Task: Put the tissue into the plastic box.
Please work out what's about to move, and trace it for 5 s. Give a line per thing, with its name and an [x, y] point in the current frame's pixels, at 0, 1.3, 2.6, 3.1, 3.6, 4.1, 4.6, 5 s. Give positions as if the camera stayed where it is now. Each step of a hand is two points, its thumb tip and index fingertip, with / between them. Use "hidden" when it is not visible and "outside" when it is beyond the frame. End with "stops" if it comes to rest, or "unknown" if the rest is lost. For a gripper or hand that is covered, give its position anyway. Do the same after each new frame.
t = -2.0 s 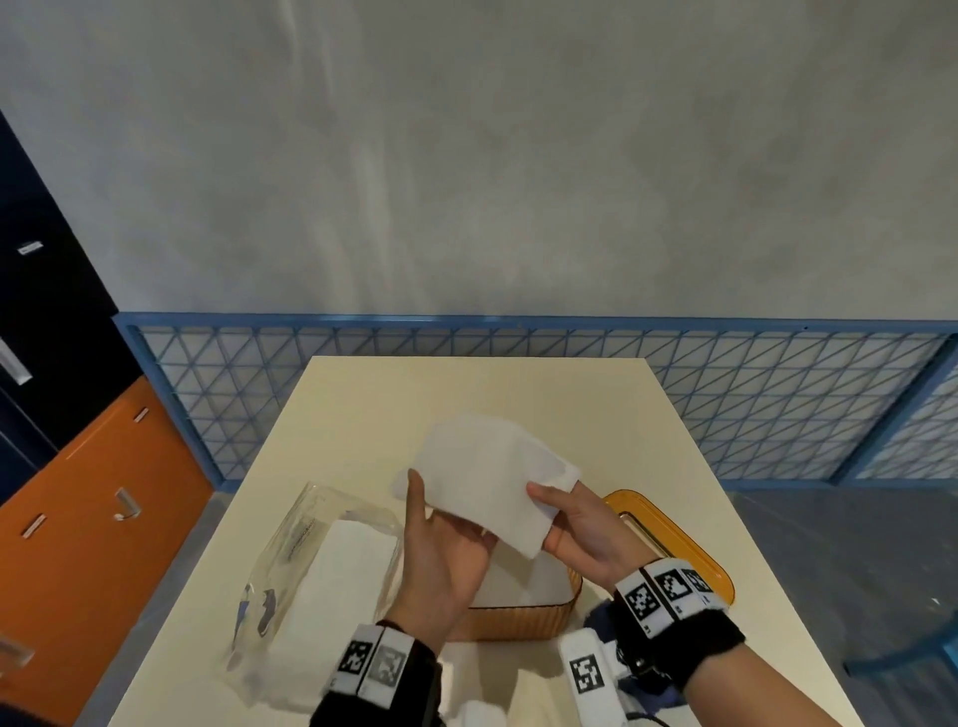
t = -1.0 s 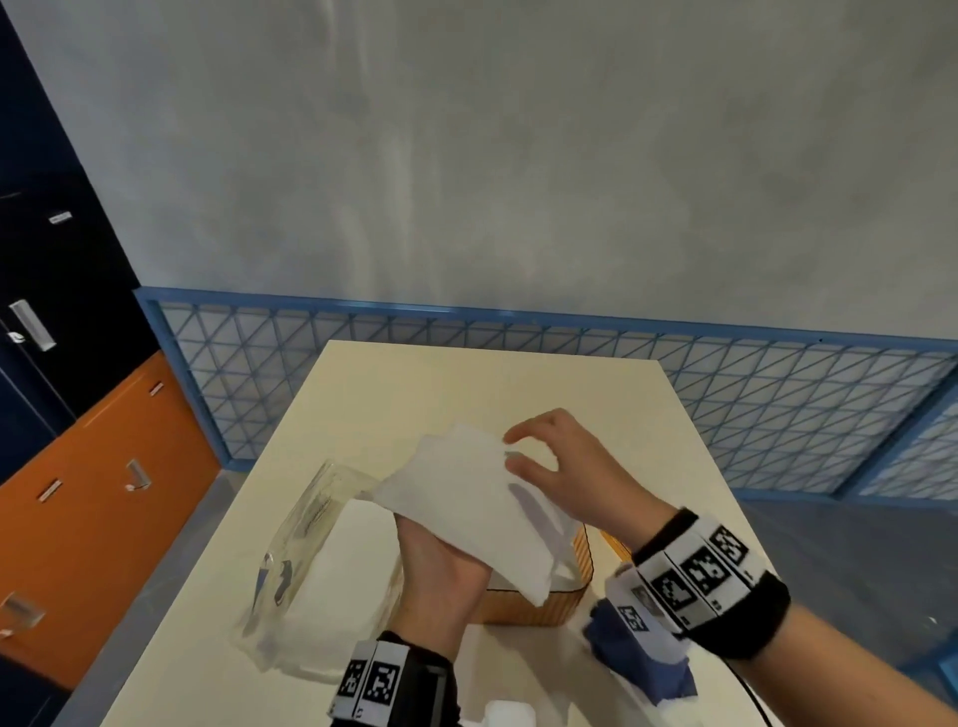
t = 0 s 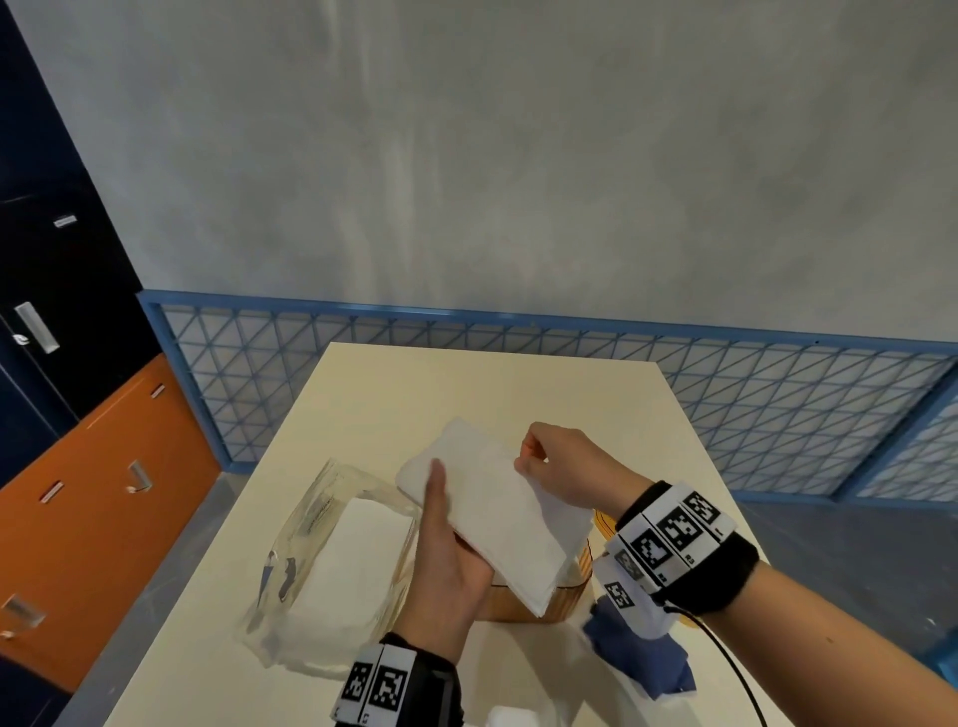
white tissue stack: [498, 510] [517, 539] [518, 557] stops
white tissue stack: [350, 573] [350, 573] [350, 573] [364, 534] [367, 534] [363, 522] [469, 438] [508, 466]
left hand: [440, 461]/[477, 449] [446, 543]/[447, 483] [386, 562]/[362, 552] [374, 568]/[370, 567] [388, 565]/[364, 553] [359, 549]/[354, 538] [423, 500]/[436, 449] [490, 529]/[451, 447]
right hand: [515, 453]/[526, 459] [558, 539]/[559, 510] [577, 514]/[579, 514] [581, 517]/[574, 534] [579, 515]/[572, 531] [579, 517]/[572, 532] [513, 405]/[469, 456] [529, 452]/[517, 437]

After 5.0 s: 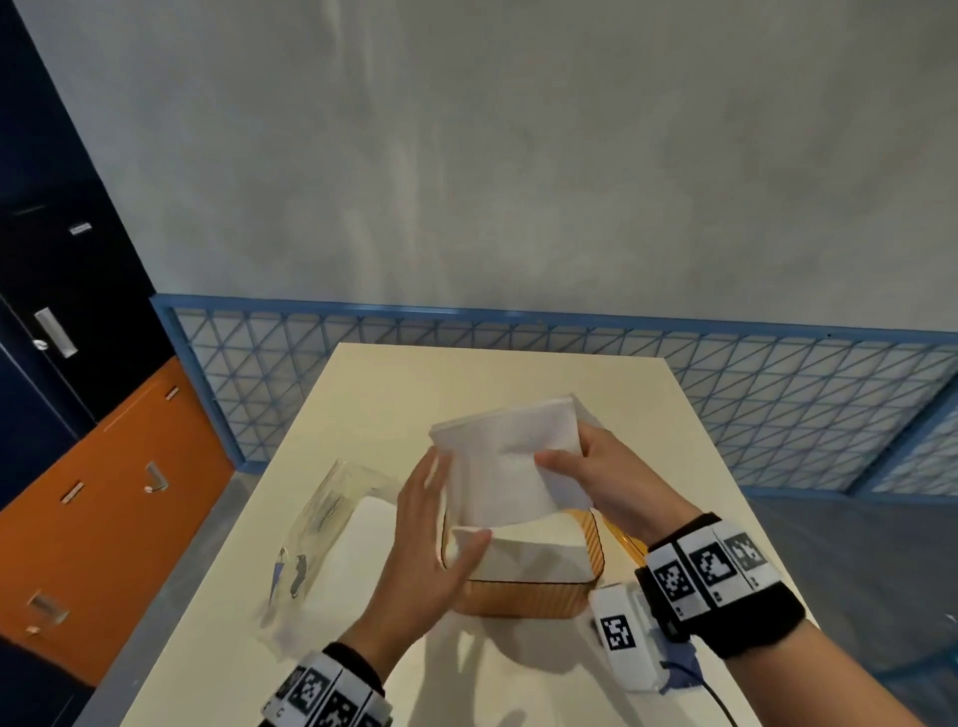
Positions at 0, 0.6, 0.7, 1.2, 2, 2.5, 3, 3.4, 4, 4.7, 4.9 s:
white tissue stack: [507, 462] [544, 473] [554, 479] [549, 519] [546, 519] [542, 538] [532, 543] stops
white tissue stack: [353, 562] [353, 562] [353, 562] [353, 562] [353, 562] [353, 562] [353, 562] [353, 562] [388, 531] stops
left hand: [494, 525]/[455, 444] [473, 457]/[481, 449] [483, 457]/[489, 452] [481, 505]/[475, 490] [462, 496]/[456, 477] [461, 513]/[466, 466] [461, 562]/[498, 523] [378, 510]/[380, 495] [387, 546]/[379, 549] stops
right hand: [533, 448]/[521, 434] [572, 474]/[602, 415] [571, 483]/[596, 411] [562, 514]/[561, 488] [571, 493]/[574, 467] [570, 515]/[566, 477] [559, 574]/[532, 524] [584, 511]/[588, 483] [590, 517]/[584, 494] [591, 518]/[586, 494] [590, 525]/[585, 495]

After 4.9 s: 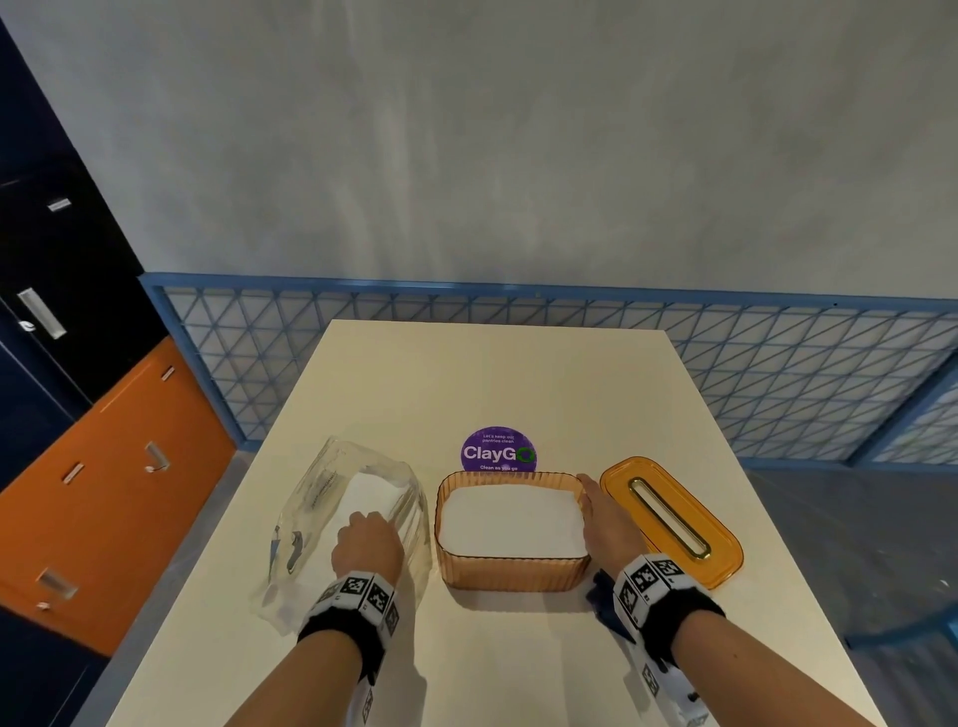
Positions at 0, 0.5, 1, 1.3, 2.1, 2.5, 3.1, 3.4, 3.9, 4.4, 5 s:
white tissue stack: [365, 511] [369, 507] [376, 420] [466, 422] [509, 434] [523, 446] [518, 488] [515, 472] [517, 507] [512, 511] [507, 518]
left hand: [386, 519]/[378, 521] [378, 538]/[377, 521] [345, 449]/[354, 448] [431, 472]/[450, 427] [450, 425]/[459, 406] [467, 436]/[477, 430] [463, 490]/[463, 470] [456, 476]/[463, 458] [456, 487]/[454, 503] [461, 496]/[471, 449] [443, 514]/[492, 487]
right hand: [585, 501]/[581, 471] [585, 500]/[582, 470] [521, 426]/[504, 448] [472, 384]/[456, 408] [553, 441]/[569, 396] [554, 466]/[549, 432] [561, 500]/[553, 469] [563, 485]/[560, 458] [566, 497]/[563, 486] [551, 522]/[553, 467] [545, 547]/[515, 502]

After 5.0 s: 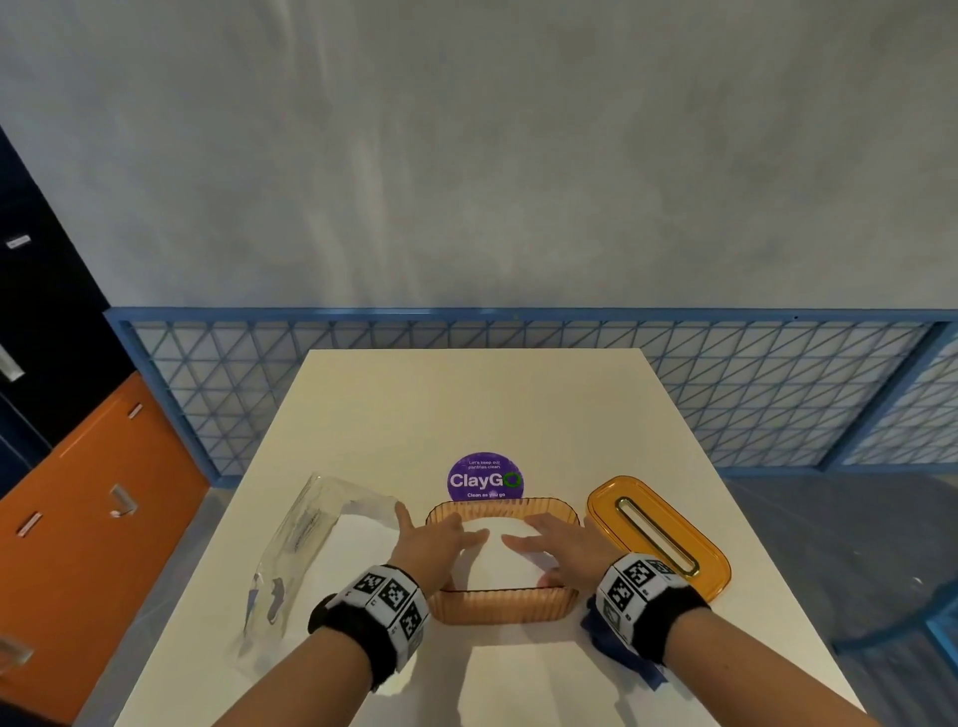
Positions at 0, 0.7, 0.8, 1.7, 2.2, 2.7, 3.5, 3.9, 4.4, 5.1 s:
white tissue stack: [344, 564] [344, 564] [354, 551] [352, 541] [412, 451] [500, 467] [507, 521] [508, 545] [511, 548] [502, 552]
left hand: [433, 548]/[481, 517] [394, 573]/[360, 564] [392, 574]/[361, 560] [359, 570]/[354, 555] [380, 495]/[388, 457] [428, 512]/[411, 466] [444, 509]/[440, 493] [439, 533]/[423, 484] [459, 537]/[471, 478] [454, 559]/[486, 525]
right hand: [537, 576]/[505, 531] [571, 508]/[561, 494] [571, 509]/[560, 495] [572, 510]/[562, 495] [514, 443]/[497, 479] [524, 463]/[509, 447] [545, 511]/[543, 492] [550, 527]/[551, 518] [544, 518]/[539, 460] [554, 573]/[512, 525]

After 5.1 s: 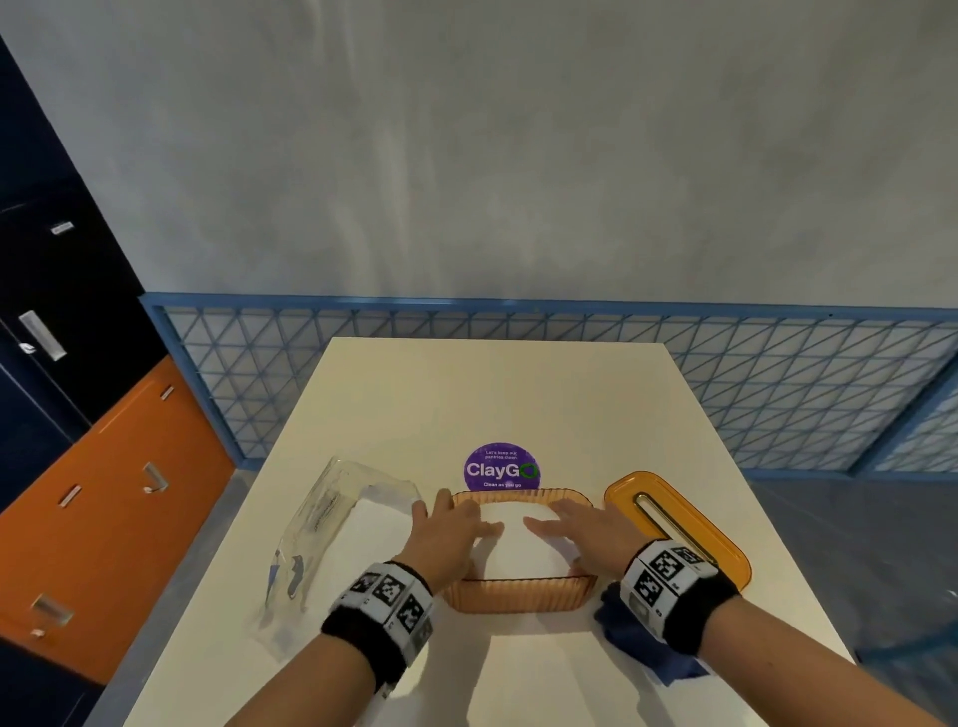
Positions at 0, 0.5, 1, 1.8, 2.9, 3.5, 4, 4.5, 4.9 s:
white tissue stack: [359, 550] [359, 550] [366, 534] [370, 481] [516, 454] [531, 501] [528, 506] [523, 534] [520, 538]
left hand: [469, 545]/[501, 513] [402, 567]/[376, 555] [387, 569]/[375, 552] [351, 510]/[360, 512] [461, 458]/[459, 425] [463, 476]/[476, 469] [463, 488]/[459, 481] [454, 511]/[454, 479] [476, 559]/[507, 513]
right hand: [568, 564]/[527, 515] [587, 500]/[580, 495] [589, 500]/[584, 493] [580, 489]/[582, 459] [551, 449]/[545, 432] [562, 473]/[560, 465] [570, 491]/[574, 479] [566, 521]/[574, 499] [558, 557]/[530, 508]

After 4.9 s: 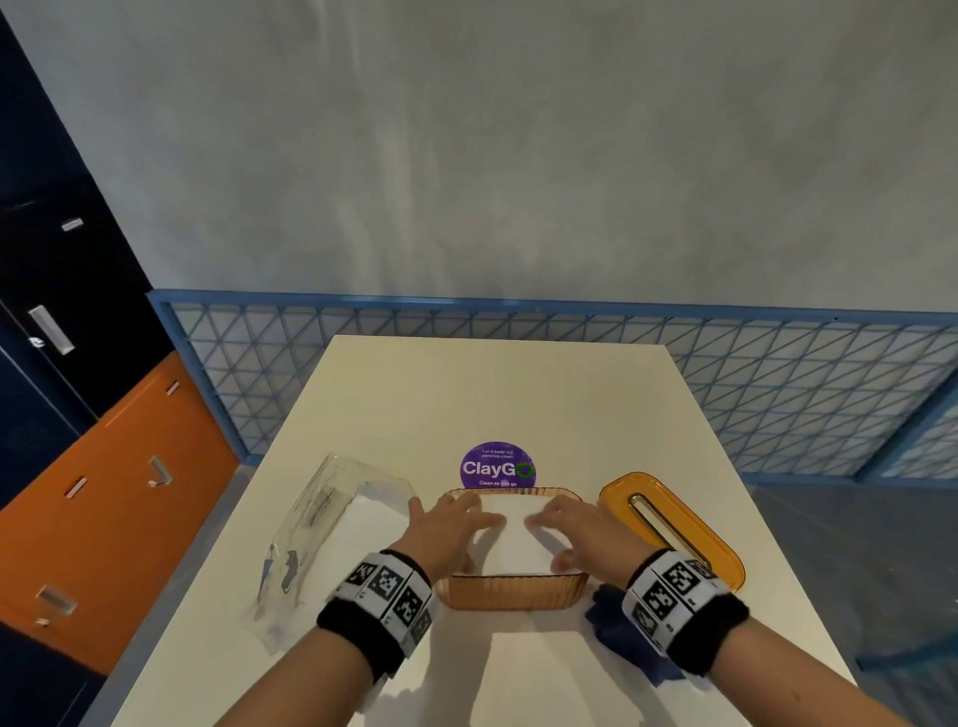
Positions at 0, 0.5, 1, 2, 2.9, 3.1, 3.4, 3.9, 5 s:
white tissue stack: [355, 543] [355, 543] [355, 543] [346, 542] [349, 533] [349, 531] [344, 528] [346, 451] [479, 513]
left hand: [467, 556]/[500, 511] [453, 543]/[495, 505] [399, 520]/[407, 510] [403, 572]/[369, 554] [385, 580]/[368, 541] [381, 574]/[368, 545] [379, 566]/[369, 547] [350, 474]/[356, 477] [450, 482]/[440, 475]
right hand: [549, 556]/[522, 507] [563, 558]/[519, 514] [568, 518]/[556, 497] [583, 515]/[582, 491] [585, 523]/[584, 492] [584, 522]/[584, 492] [582, 517]/[583, 490] [569, 466]/[573, 448] [553, 482]/[541, 488]

